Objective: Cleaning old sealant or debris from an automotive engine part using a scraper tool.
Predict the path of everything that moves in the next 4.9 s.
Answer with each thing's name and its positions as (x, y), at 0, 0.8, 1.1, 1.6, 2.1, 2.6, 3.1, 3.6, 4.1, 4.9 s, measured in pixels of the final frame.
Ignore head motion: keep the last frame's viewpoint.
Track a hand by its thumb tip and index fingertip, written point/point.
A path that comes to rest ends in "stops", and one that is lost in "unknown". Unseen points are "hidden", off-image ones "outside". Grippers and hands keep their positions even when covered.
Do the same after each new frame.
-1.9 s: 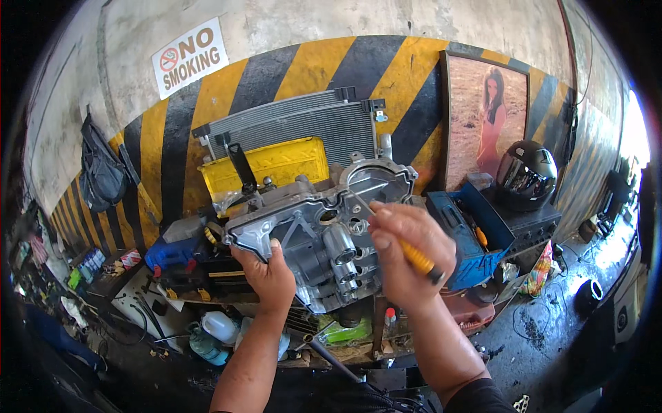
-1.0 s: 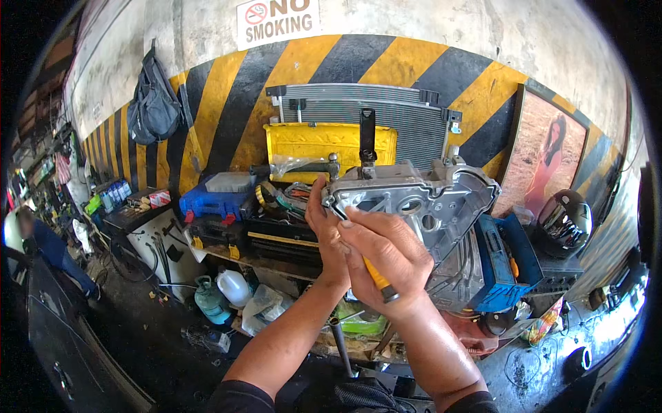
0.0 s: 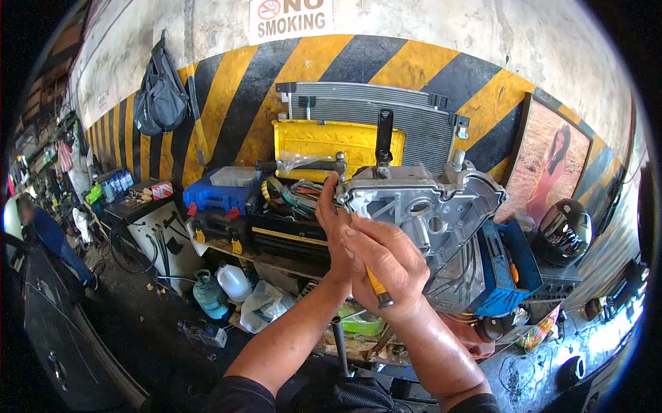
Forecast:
silver aluminum engine valve cover: (419, 222) (407, 227) (400, 231) (410, 231) (412, 236) (402, 248) (411, 232) (409, 237) (403, 250) (410, 243)
yellow-handled screwdriver: (374, 281) (447, 192) (437, 200) (445, 185) (462, 196) (455, 209) (484, 235) (438, 234) (432, 230) (446, 209)
left hand: (373, 217)/(360, 195) (363, 220)/(356, 190) (351, 142)/(357, 145) (406, 151)/(392, 164) (427, 146)/(404, 154) (438, 167)/(408, 159) (438, 183)/(412, 168) (440, 180)/(417, 166) (435, 176)/(417, 165) (433, 173)/(421, 167)
right hand: (361, 252)/(352, 238) (434, 190)/(435, 176) (420, 198)/(423, 184) (432, 185)/(434, 170) (448, 192)/(453, 171) (443, 200)/(449, 190) (472, 197)/(478, 178) (406, 224)/(414, 225) (390, 220)/(398, 220) (405, 205)/(411, 201)

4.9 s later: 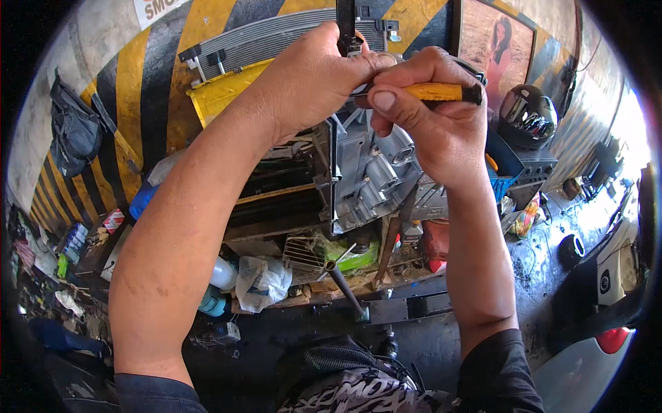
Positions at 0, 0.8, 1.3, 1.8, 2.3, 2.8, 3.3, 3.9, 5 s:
silver aluminum engine valve cover: (385, 150) (381, 152) (380, 126) (395, 132) (396, 128) (396, 127) (398, 123) (392, 121) (391, 139)
yellow-handled screwdriver: (422, 92) (408, 116) (387, 154) (382, 157) (378, 154) (378, 151) (380, 146) (387, 144) (367, 228)
left hand: (387, 61)/(367, 62) (386, 63)/(363, 64) (395, 61)/(367, 68) (404, 59)/(373, 65) (406, 55)/(378, 64) (397, 56)/(370, 65) (401, 56)/(373, 66) (381, 71)/(362, 67) (395, 56)/(369, 66)
right hand: (368, 100)/(373, 94) (358, 130)/(363, 122) (349, 166)/(352, 164) (351, 169)/(355, 168) (351, 162)/(356, 161) (359, 153)/(361, 156) (356, 151)/(358, 153) (361, 146)/(363, 145) (352, 207)/(355, 202)

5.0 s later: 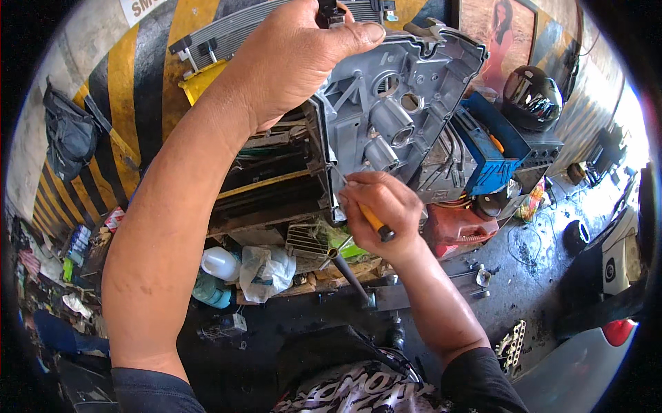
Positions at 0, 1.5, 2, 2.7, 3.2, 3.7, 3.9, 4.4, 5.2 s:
silver aluminum engine valve cover: (391, 114) (374, 114) (376, 109) (373, 102) (374, 102) (377, 101) (381, 103) (385, 114) (384, 115)
yellow-handled screwdriver: (368, 214) (380, 157) (391, 155) (378, 138) (383, 136) (377, 137) (376, 136) (382, 170) (386, 154)
left hand: (390, 21)/(362, 35) (403, 22)/(384, 28) (401, 21)/(379, 30) (398, 21)/(376, 32) (399, 21)/(380, 30) (398, 22)/(379, 30) (406, 17)/(384, 28) (400, 21)/(379, 31) (394, 21)/(371, 30)
right hand: (351, 191)/(353, 186) (347, 164)/(355, 159) (355, 164)/(363, 161) (348, 149)/(357, 149) (353, 144)/(362, 147) (348, 145)/(358, 145) (349, 146)/(356, 146) (351, 169)/(360, 166) (357, 157)/(361, 157)

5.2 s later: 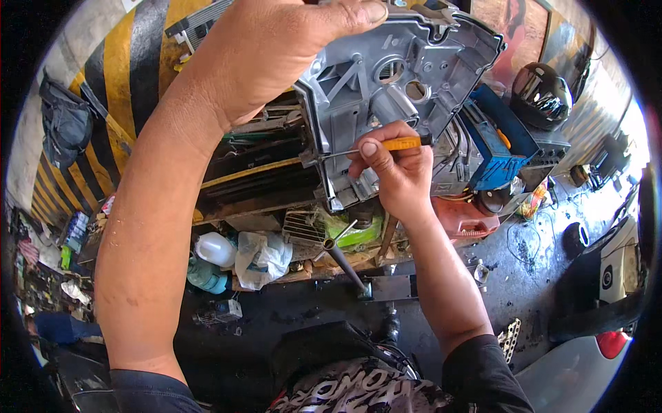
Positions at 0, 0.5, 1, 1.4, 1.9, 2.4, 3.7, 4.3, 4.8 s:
yellow-handled screwdriver: (391, 146) (391, 160) (394, 166) (405, 191) (378, 276) (335, 177) hidden hidden hidden
left hand: outside/(380, 7) outside/(382, 10) outside/(374, 10) (404, 3)/(369, 14) outside/(369, 6) (347, 11)/(341, 2) (357, 8)/(354, 5) (358, 8)/(352, 1) (362, 10)/(352, 2)
right hand: (360, 148)/(364, 147) (360, 155)/(364, 157) (375, 155)/(370, 156) (392, 181)/(378, 188) (372, 297)/(359, 258) (345, 191)/(343, 183) (319, 164)/(332, 187) (322, 170)/(345, 178) (300, 194)/(326, 199)

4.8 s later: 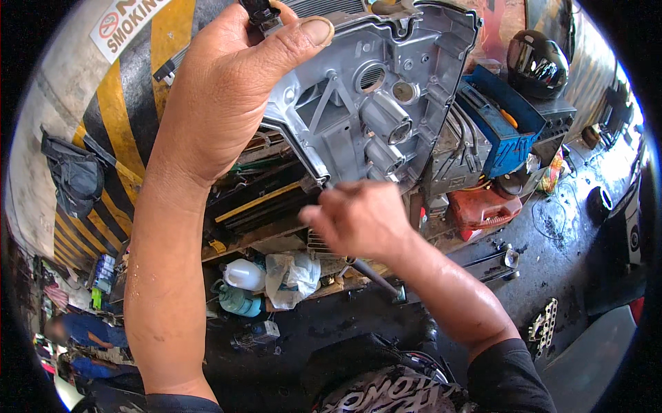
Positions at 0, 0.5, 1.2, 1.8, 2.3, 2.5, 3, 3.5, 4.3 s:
silver aluminum engine valve cover: (372, 107) (373, 107) (362, 110) (374, 126) (361, 145) (354, 153) (373, 140) (368, 144) (375, 153)
yellow-handled screwdriver: hidden (331, 183) hidden hidden hidden (330, 190) (349, 220) hidden hidden
left hand: (309, 26)/(302, 17) (309, 24)/(304, 19) (317, 22)/(313, 21) (337, 14)/(323, 17) (342, 13)/(331, 23) (333, 13)/(321, 22) (339, 16)/(339, 13) (336, 8)/(343, 9) (344, 26)/(346, 8)
right hand: (305, 219)/(333, 217) (335, 194)/(350, 195) (360, 226)/(367, 225) (372, 242)/(358, 217) (366, 211)/(352, 201) (359, 207)/(353, 201) (369, 227)/(360, 217) (371, 223)/(369, 222) (362, 225)/(357, 222)

